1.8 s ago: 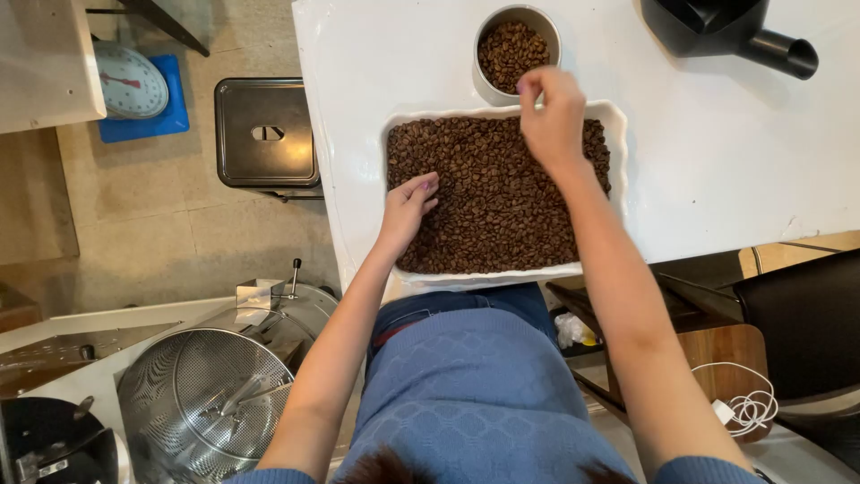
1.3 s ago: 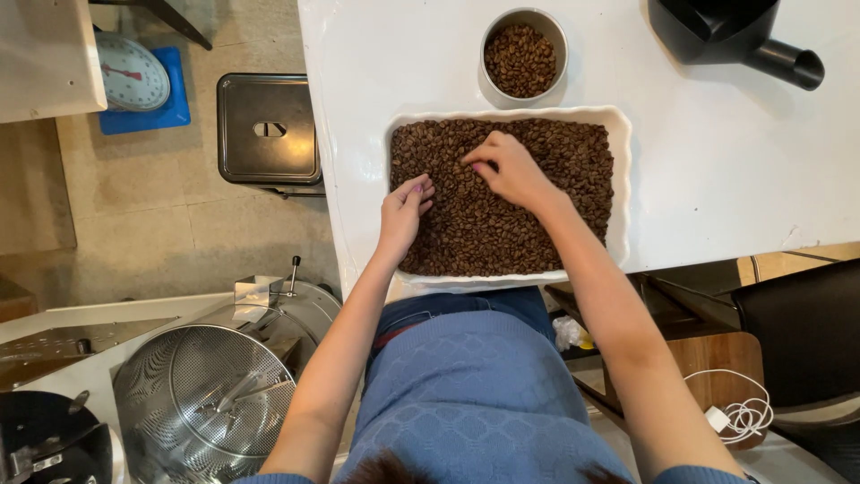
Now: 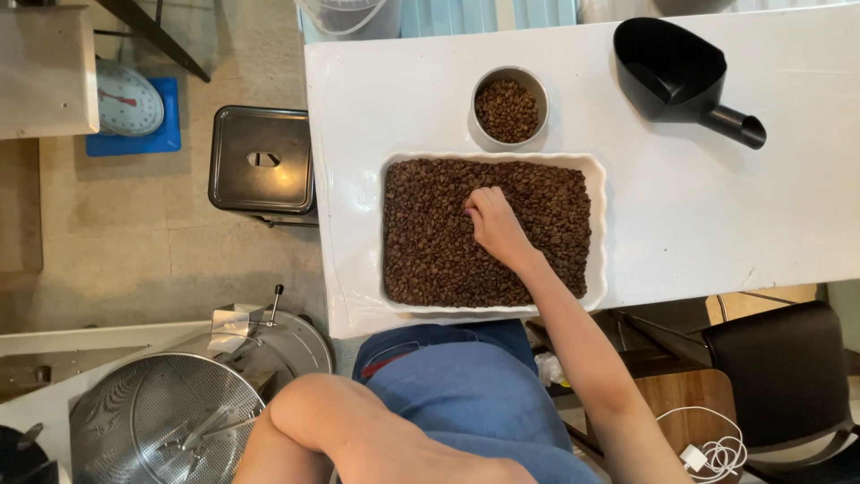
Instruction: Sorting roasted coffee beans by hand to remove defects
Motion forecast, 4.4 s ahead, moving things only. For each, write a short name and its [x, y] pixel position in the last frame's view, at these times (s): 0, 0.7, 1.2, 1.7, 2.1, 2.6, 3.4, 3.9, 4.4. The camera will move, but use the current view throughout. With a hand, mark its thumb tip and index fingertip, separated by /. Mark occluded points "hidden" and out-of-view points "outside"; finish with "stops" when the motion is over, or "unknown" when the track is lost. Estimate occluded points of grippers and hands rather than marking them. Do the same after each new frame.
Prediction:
left hand: [539, 413]/[577, 417] [523, 367]/[543, 372] [433, 197]/[423, 210] [449, 186]/[436, 206] [439, 193]/[443, 213] [439, 199]/[450, 215] stops
right hand: [471, 208]/[470, 212] [512, 136]/[502, 126] [490, 200]/[496, 203] [477, 208]/[482, 207] [476, 216]/[472, 206] [481, 223]/[472, 215] [475, 216]/[470, 216] [487, 216]/[467, 213] [452, 227]/[444, 220]

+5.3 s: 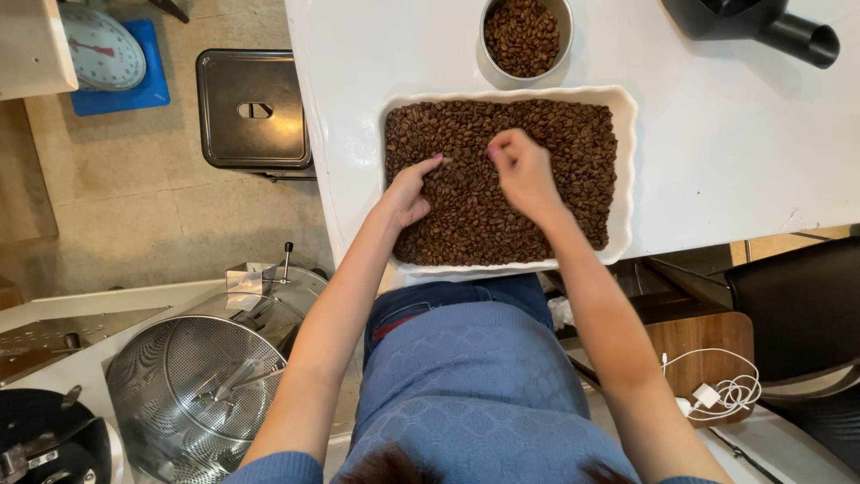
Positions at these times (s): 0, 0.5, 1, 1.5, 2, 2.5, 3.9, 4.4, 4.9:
roasted coffee bean: hidden hidden hidden hidden [484, 127] [527, 53] hidden hidden hidden
left hand: [449, 150]/[449, 165] [432, 155]/[447, 157] [434, 158]/[446, 158] [434, 158]/[447, 159] [433, 158]/[446, 159] [429, 165]/[453, 160] [434, 171]/[437, 161] [446, 153]/[430, 163] [474, 183]/[467, 155]
right hand: [494, 150]/[489, 147] [501, 27]/[498, 3] [491, 135]/[484, 126] [491, 133]/[481, 129] [488, 125]/[481, 125] [535, 60]/[523, 51] [540, 79]/[528, 83] [523, 135]/[510, 138] [501, 150]/[501, 150]

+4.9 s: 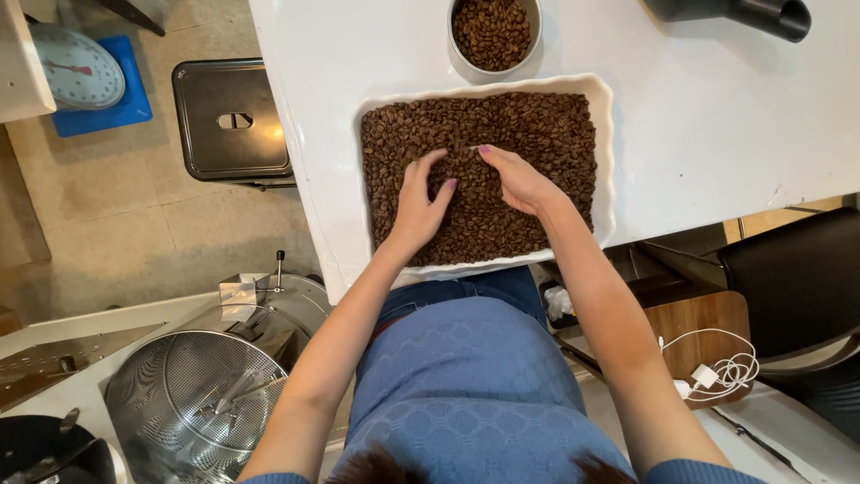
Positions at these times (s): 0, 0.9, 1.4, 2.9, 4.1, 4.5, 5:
roasted coffee bean: hidden [467, 174] [463, 171] [506, 19] hidden hidden hidden
left hand: [452, 178]/[444, 150] [463, 179]/[464, 170] [459, 173]/[460, 169] [410, 178]/[409, 162] [412, 172]/[407, 164] [425, 184]/[424, 160] [418, 186]/[425, 164]
right hand: [477, 143]/[479, 143] [474, 145]/[467, 144] [466, 150]/[456, 152] [512, 27]/[500, 20] [481, 139]/[478, 139] [472, 144]/[445, 151] [468, 147]/[444, 152]

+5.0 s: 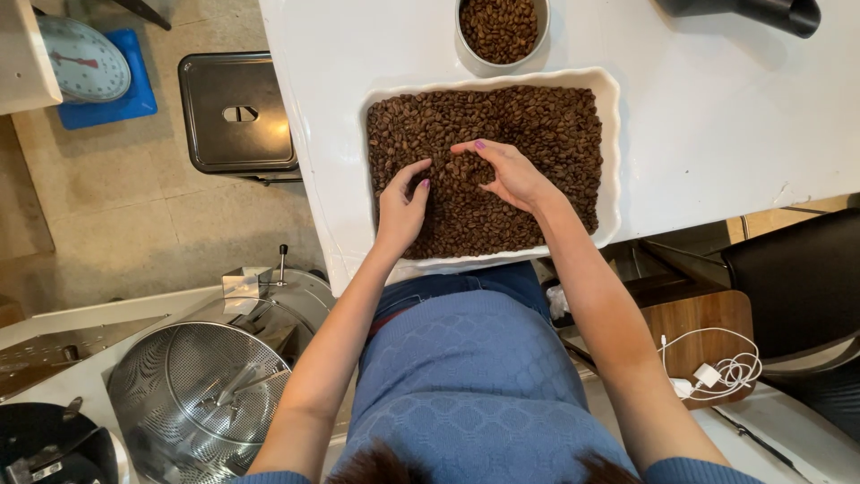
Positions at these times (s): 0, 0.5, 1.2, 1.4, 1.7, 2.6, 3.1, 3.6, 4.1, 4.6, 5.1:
roasted coffee bean: hidden hidden [452, 173] [451, 169] [453, 171] [533, 3] hidden hidden hidden hidden hidden
left hand: [422, 179]/[429, 158] [437, 177]/[444, 162] [448, 175]/[451, 168] [444, 172]/[447, 169] [448, 174]/[448, 174] [438, 179]/[439, 164] [424, 169]/[401, 172] [442, 125]/[437, 149] [433, 129]/[436, 156] [448, 127]/[428, 152] [443, 138]/[428, 158]
right hand: [472, 141]/[448, 146] [458, 158]/[437, 152] [459, 158]/[438, 152] [459, 163]/[443, 154] [462, 167]/[453, 165] [537, 6]/[527, 10] [502, 137]/[503, 133] [487, 143]/[494, 146] [482, 152]/[483, 141] [482, 156]/[476, 140] [485, 166]/[473, 148]

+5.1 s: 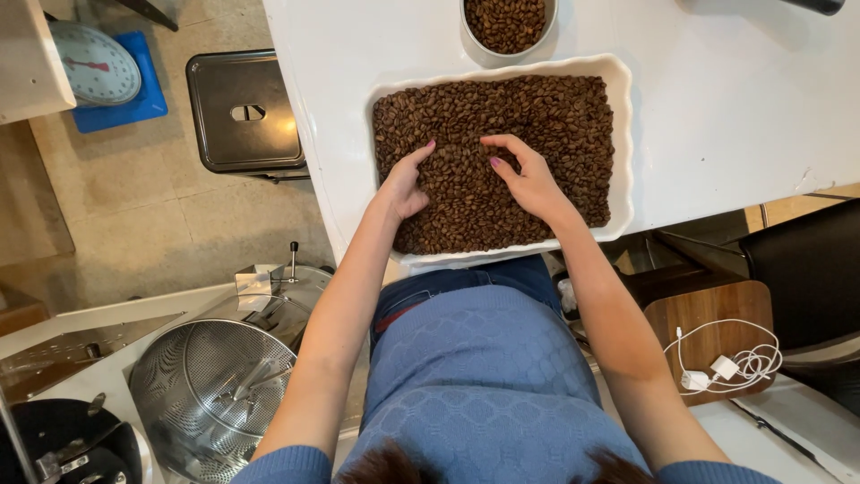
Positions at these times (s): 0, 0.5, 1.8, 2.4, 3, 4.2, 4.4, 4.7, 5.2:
roasted coffee bean: hidden hidden hidden [433, 194] [447, 164] hidden hidden hidden hidden
left hand: [449, 128]/[435, 149] [440, 140]/[443, 154] [437, 143]/[454, 154] [435, 145]/[455, 156] [439, 146]/[454, 156] [441, 126]/[447, 150] [436, 135]/[448, 150] stops
right hand: [493, 156]/[481, 138] [489, 182]/[481, 175] [483, 199]/[482, 177] [440, 195]/[437, 190] [449, 160]/[446, 162] [494, 128]/[501, 132] [492, 131]/[493, 130] [491, 138]/[478, 131] [471, 156]/[462, 147]

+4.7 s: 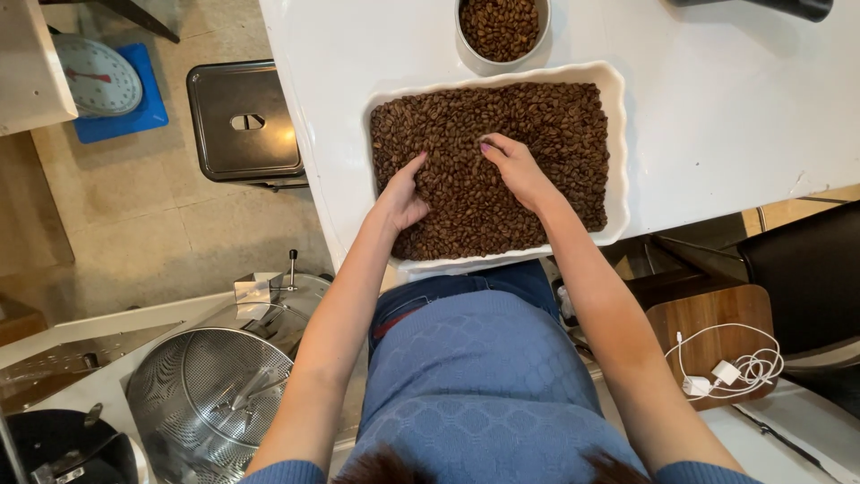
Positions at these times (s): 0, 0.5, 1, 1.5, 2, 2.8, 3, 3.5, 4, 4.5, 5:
roasted coffee bean: hidden hidden hidden hidden [484, 169] [511, 153] [511, 150] hidden hidden hidden hidden
roasted coffee bean: hidden hidden hidden hidden hidden hidden hidden hidden hidden [451, 209] [470, 174]
right hand: [485, 146]/[472, 140] [465, 164]/[456, 155] [456, 166]/[454, 158] [457, 166]/[458, 158] [488, 167]/[489, 170] [519, 150]/[512, 152] [519, 150]/[513, 152] [488, 168]/[500, 142] [478, 162]/[471, 135] [459, 211]/[454, 207] [473, 175]/[470, 178]

